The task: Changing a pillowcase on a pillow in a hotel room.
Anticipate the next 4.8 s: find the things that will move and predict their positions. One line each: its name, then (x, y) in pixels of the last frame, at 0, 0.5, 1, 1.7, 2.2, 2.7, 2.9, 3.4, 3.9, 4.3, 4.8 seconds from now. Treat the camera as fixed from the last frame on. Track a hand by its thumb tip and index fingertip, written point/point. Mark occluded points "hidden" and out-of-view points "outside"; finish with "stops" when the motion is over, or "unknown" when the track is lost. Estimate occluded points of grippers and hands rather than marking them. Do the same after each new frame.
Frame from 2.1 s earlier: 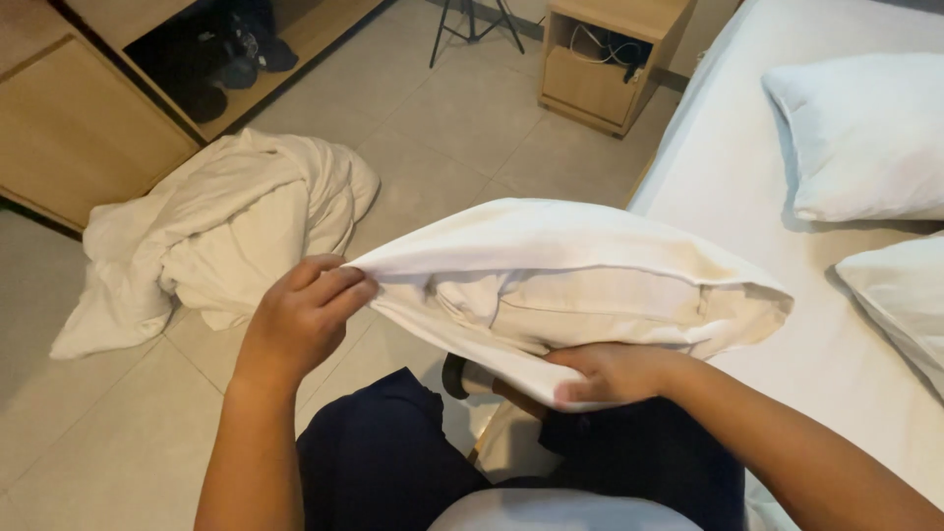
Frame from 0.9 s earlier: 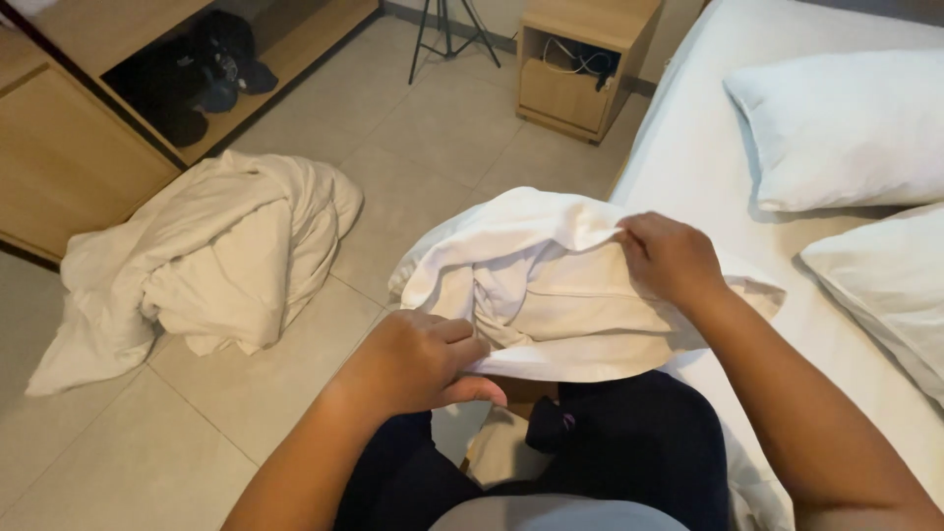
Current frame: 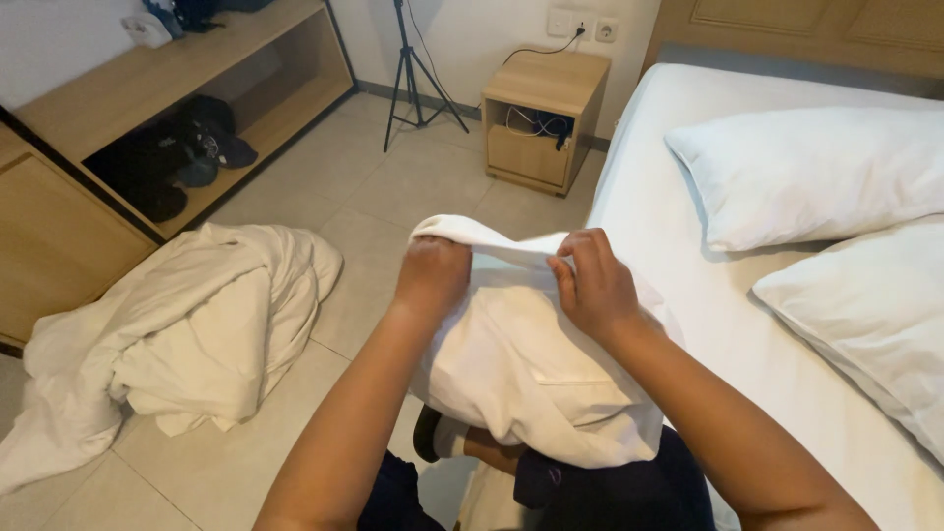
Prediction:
pillow in cream pillowcase: (538, 339) (542, 358) (543, 335) (553, 329) (540, 309) (516, 279) (605, 203) outside outside stops
bare white pillow: (870, 317) (870, 317) (870, 317) (870, 317) (870, 317) (870, 317) (870, 317) (870, 317) (870, 317) outside (695, 295)
left hand: (464, 255)/(470, 239) (572, 423)/(608, 407) (561, 330)/(560, 316) (365, 326)/(380, 319) (411, 295)/(393, 286) (473, 355)/(471, 341) (577, 322)/(552, 249) (753, 362)/(767, 313) (686, 347)/(689, 312) (645, 343)/(641, 329) (486, 269)/(514, 261)
right hand: (553, 261)/(564, 249) (730, 342)/(745, 281) (708, 356)/(699, 331) (760, 325)/(753, 297) (573, 380)/(568, 278) (573, 265)/(591, 247) (738, 214)/(756, 190) outside outside outside (739, 300)/(738, 260)

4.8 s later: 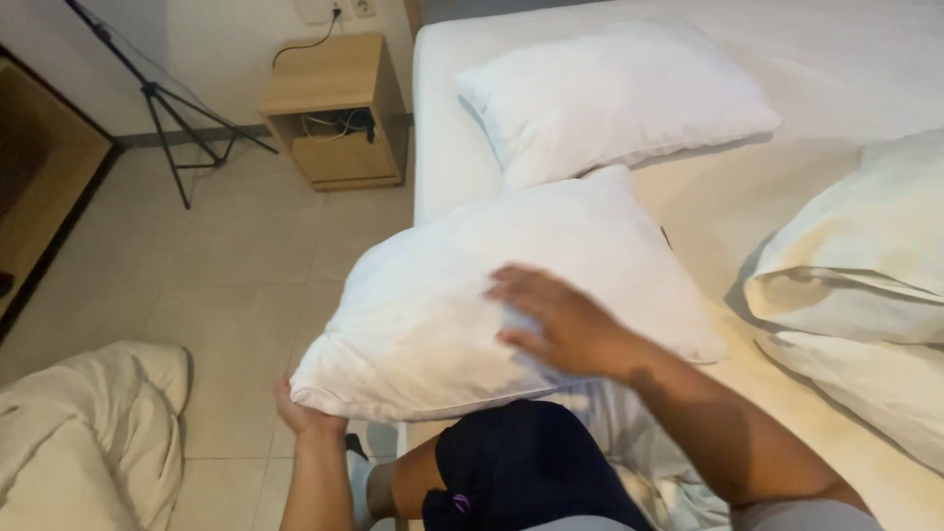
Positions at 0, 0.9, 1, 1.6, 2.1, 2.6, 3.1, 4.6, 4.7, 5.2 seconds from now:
bare white pillow: (509, 295) (496, 314) (497, 314) (496, 326) (514, 302) (520, 326) (506, 319) (405, 427) stops
cream pillowcase: (649, 450) hidden hidden hidden hidden hidden hidden (761, 514) outside outside
cream pillowcase: hidden hidden hidden hidden hidden hidden hidden (898, 496) outside outside
left hand: (282, 373)/(320, 341) (454, 301)/(449, 266) (486, 330)/(485, 282) (343, 374)/(357, 368) (220, 359)/(223, 353) (485, 355)/(477, 305) (467, 320)/(438, 280) (442, 402)/(431, 361) (431, 401)/(418, 360) (442, 422)/(432, 374)
right hand: (504, 337)/(490, 293) (499, 282)/(493, 243) (470, 332)/(447, 303) (657, 280)/(651, 286) (820, 249)/(803, 244) (484, 357)/(477, 319) (486, 328)/(468, 301) (840, 376)/(929, 373) (869, 368)/outside (801, 439)/(809, 438)

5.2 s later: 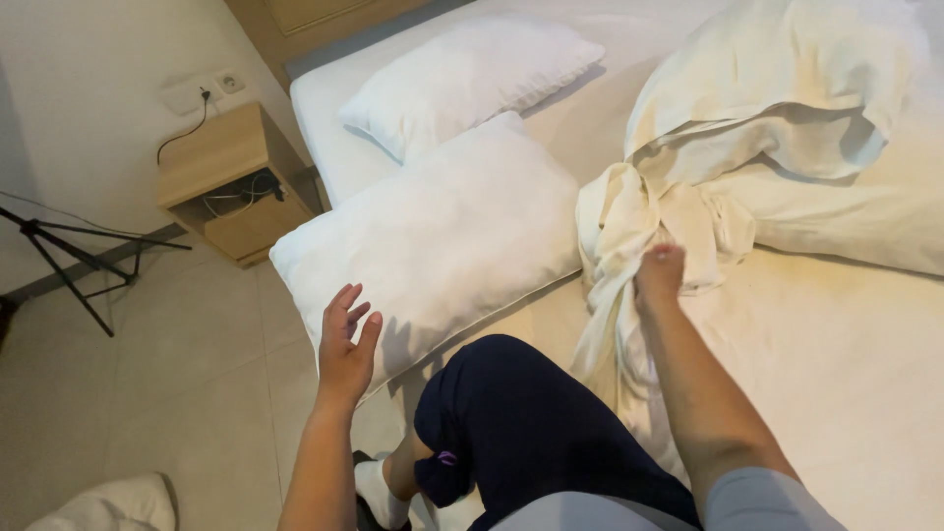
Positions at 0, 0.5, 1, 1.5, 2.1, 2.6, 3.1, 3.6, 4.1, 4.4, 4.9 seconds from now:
cream pillowcase: (619, 317) (203, 481) (239, 399) (219, 459) (217, 482) (211, 500) (222, 493) (232, 505) outside outside (218, 506)
left hand: (378, 318)/(359, 289) (423, 392)/(324, 314) (197, 497)/(221, 472) outside outside outside/(127, 524) (156, 527)/(141, 493) (265, 463)/(272, 440) outside/(169, 478) outside/(112, 502) (161, 513)/(160, 499)
right hand: (654, 251)/(658, 249) (347, 227)/(327, 224) (329, 262)/(345, 209) (384, 295)/(378, 263) (400, 280)/(403, 255) (332, 327)/(326, 313) (314, 308)/(312, 299) (280, 427)/(276, 399) (290, 479)/(279, 441) (306, 482)/(306, 452) (329, 338)/(321, 324)

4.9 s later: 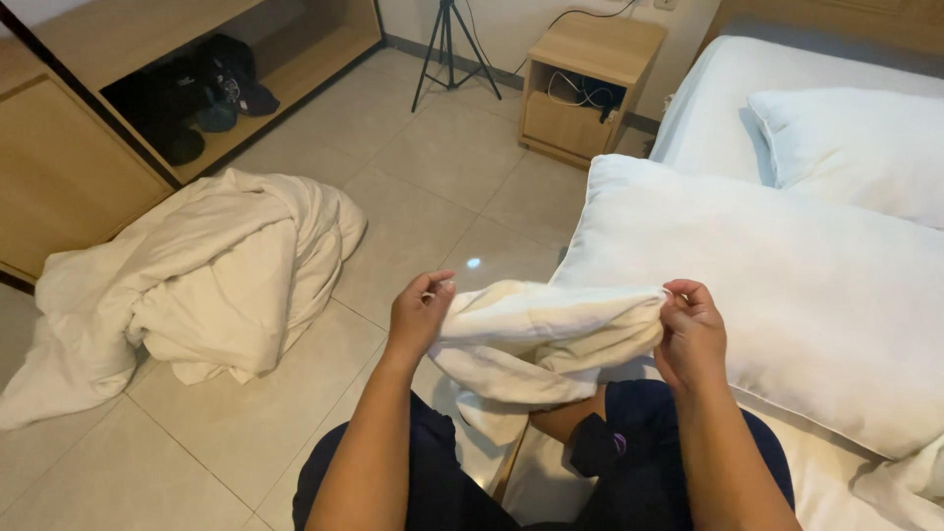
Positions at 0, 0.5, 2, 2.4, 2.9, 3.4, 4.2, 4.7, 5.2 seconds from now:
cream pillowcase: (538, 339) (534, 368) (551, 356) (573, 357) (537, 366) (576, 362) (506, 322) (530, 361) (563, 342)
left hand: (453, 289)/(452, 277) (521, 334)/(533, 325) (503, 344)/(490, 282) (504, 318)/(521, 307) (511, 377)/(510, 308) (564, 371)/(545, 308) (401, 282)/(420, 259) (487, 315)/(491, 285) (429, 325)/(425, 293)
right hand: (662, 299)/(669, 284) (549, 350)/(574, 292) (597, 341)/(585, 298) (647, 310)/(647, 273) (585, 326)/(575, 316) (621, 307)/(585, 299) (616, 349)/(619, 341) (560, 342)/(556, 342) (765, 289)/(744, 285)

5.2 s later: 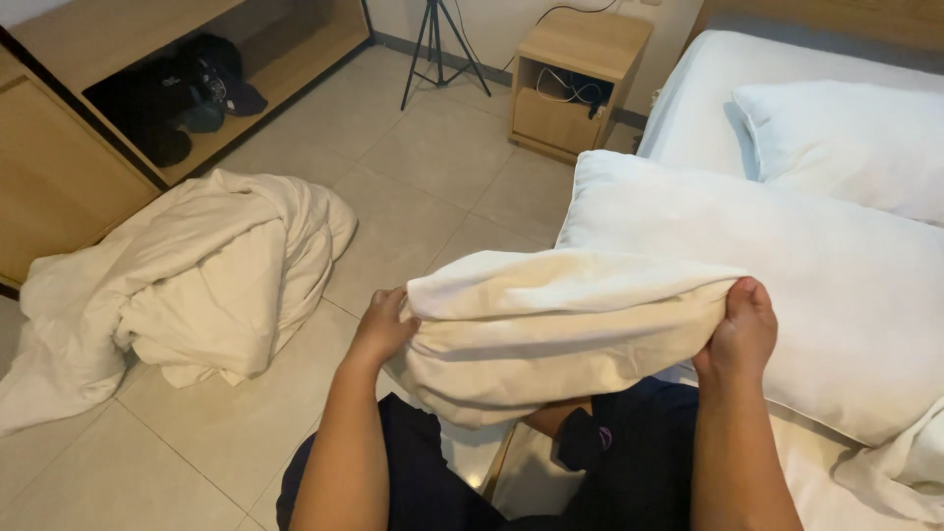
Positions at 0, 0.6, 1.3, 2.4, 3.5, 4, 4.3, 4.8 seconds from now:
cream pillowcase: (553, 332) (568, 349) (522, 346) (516, 341) (549, 349) (576, 322) (548, 345) (459, 341)
left hand: (421, 317)/(417, 285) (514, 323)/(522, 322) (491, 291)/(494, 311) (501, 301)/(514, 290) (531, 343)/(531, 328) (410, 274)/(408, 257) (549, 335)/(547, 292) (355, 274)/(360, 268)
right hand: (750, 275)/(729, 272) (636, 298)/(615, 297) (561, 331)/(565, 333) (538, 350)/(553, 328) (623, 304)/(629, 294) (806, 238)/(815, 252) (549, 322)/(553, 305) (598, 341)/(601, 328)

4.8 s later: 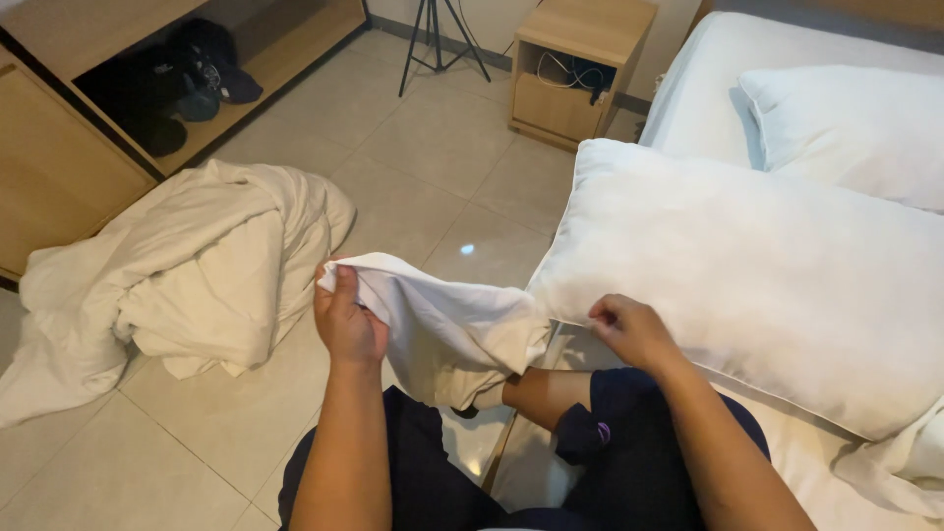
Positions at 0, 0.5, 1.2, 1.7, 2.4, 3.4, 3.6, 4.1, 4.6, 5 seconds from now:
cream pillowcase: (450, 332) (490, 321) (533, 316) (564, 302) (533, 315) (472, 320) (464, 317) (484, 298) (398, 197) (399, 321)
left hand: (342, 265)/(348, 259) (409, 293)/(424, 289) (504, 297)/(512, 308) (553, 268)/(564, 285) (521, 289)/(515, 277) (443, 287)/(470, 286) (437, 289)/(467, 287) (339, 333)/(340, 316) (274, 289)/(280, 261) (371, 271)/(385, 243)
right hand: (592, 330)/(596, 317) (548, 293)/(533, 294) (569, 275)/(569, 281) (583, 282)/(607, 233) (566, 293)/(555, 275) (503, 317)/(495, 312) (492, 326)/(491, 298) (643, 167)/(634, 173) (464, 252)/(461, 221) (403, 296)/(399, 254)

